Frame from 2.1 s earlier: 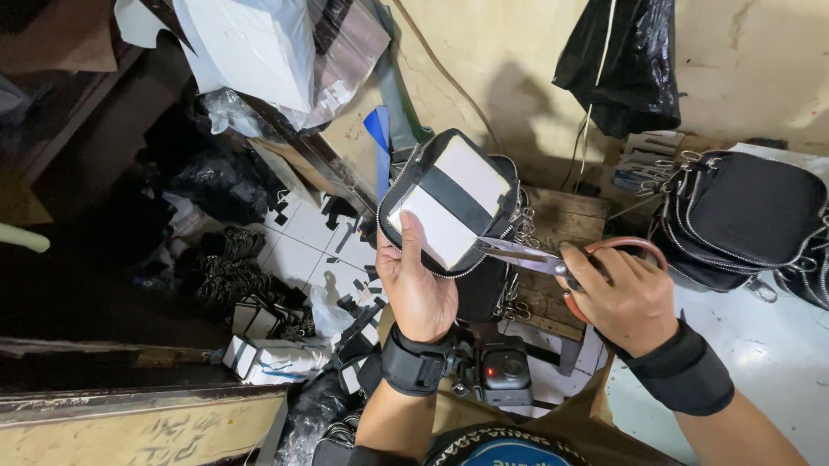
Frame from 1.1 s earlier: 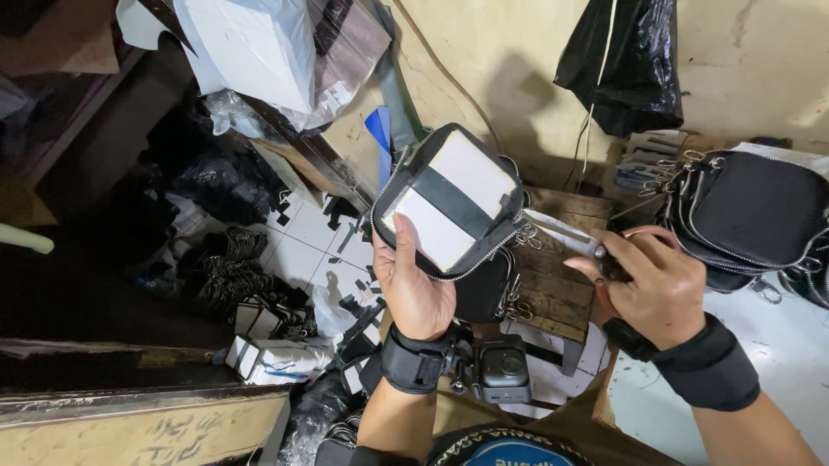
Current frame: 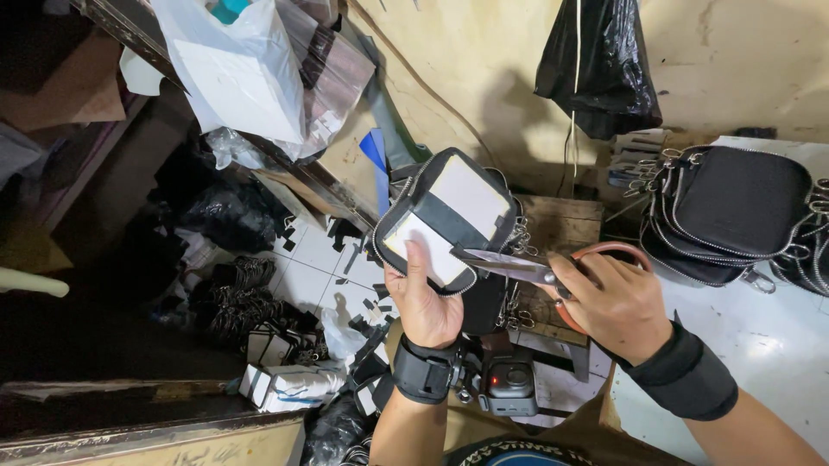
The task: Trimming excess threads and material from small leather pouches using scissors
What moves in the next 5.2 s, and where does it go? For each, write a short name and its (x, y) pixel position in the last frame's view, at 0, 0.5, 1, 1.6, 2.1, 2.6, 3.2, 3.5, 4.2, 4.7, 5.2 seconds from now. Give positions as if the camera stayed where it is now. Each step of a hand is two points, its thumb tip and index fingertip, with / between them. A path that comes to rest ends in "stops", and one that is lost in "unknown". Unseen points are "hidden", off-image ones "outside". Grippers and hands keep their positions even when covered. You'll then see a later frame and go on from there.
large scissors with orange handles: (549, 276) (553, 276) (558, 271) (562, 267) (556, 268) (598, 247) (602, 240) (603, 238) (792, 189) outside outside
black zippered pouch panel with white backing: (444, 221) (442, 217) (432, 221) (435, 222) (437, 223) (446, 224) (477, 283) (467, 279) (482, 262) (482, 262) hidden
black zippered pouch panel with white backing: (742, 201) (742, 201) (742, 201) (742, 201) (742, 201) (742, 201) (742, 201) (742, 201) (742, 201) (709, 188) (722, 125)
left hand: (412, 247)/(402, 229) (446, 243)/(409, 221) (426, 247)/(403, 226) (428, 248)/(407, 227) (430, 250)/(411, 228) (429, 234)/(416, 211) (477, 305)/(494, 290) (469, 307)/(481, 288) (596, 268)/(618, 225) (703, 262)/(703, 208) (619, 142)/(628, 129)
right hand: (565, 272)/(553, 258) (553, 270)/(553, 259) (566, 280)/(569, 262) (573, 267)/(572, 244) (561, 270)/(566, 248) (575, 255)/(601, 230) (577, 246)/(603, 223) (580, 241)/(605, 220) (737, 192)/(796, 180) (781, 194)/outside (777, 193)/outside

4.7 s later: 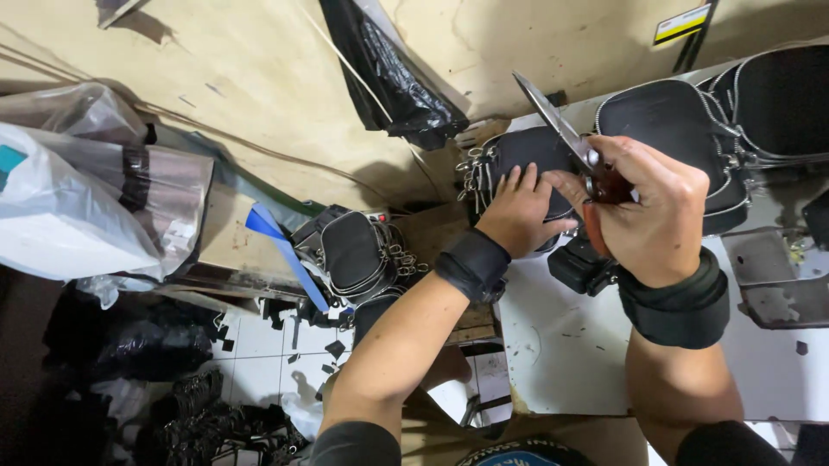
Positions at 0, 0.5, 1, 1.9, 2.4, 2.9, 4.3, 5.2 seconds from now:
large scissors with orange handles: (589, 159) (584, 166) (491, 239) (451, 277) (449, 279) (464, 269) (475, 260) (436, 287)
black zippered pouch panel with white backing: (534, 168) (456, 162) (383, 322) (340, 361) (352, 357) (339, 352) (375, 346) (342, 346)
left hand: (569, 224)/(551, 175) (418, 178)/(422, 161) (345, 312)/(362, 300) (341, 337)/(352, 311) (343, 332)/(357, 308) (312, 336)/(324, 331) (358, 315)/(361, 302) (345, 317)/(344, 301)
right hand: (557, 180)/(587, 152) (548, 186)/(583, 154) (466, 258)/(471, 232) (447, 284)/(448, 257) (446, 284)/(448, 258) (456, 284)/(466, 253) (458, 284)/(466, 249) (434, 298)/(435, 269)

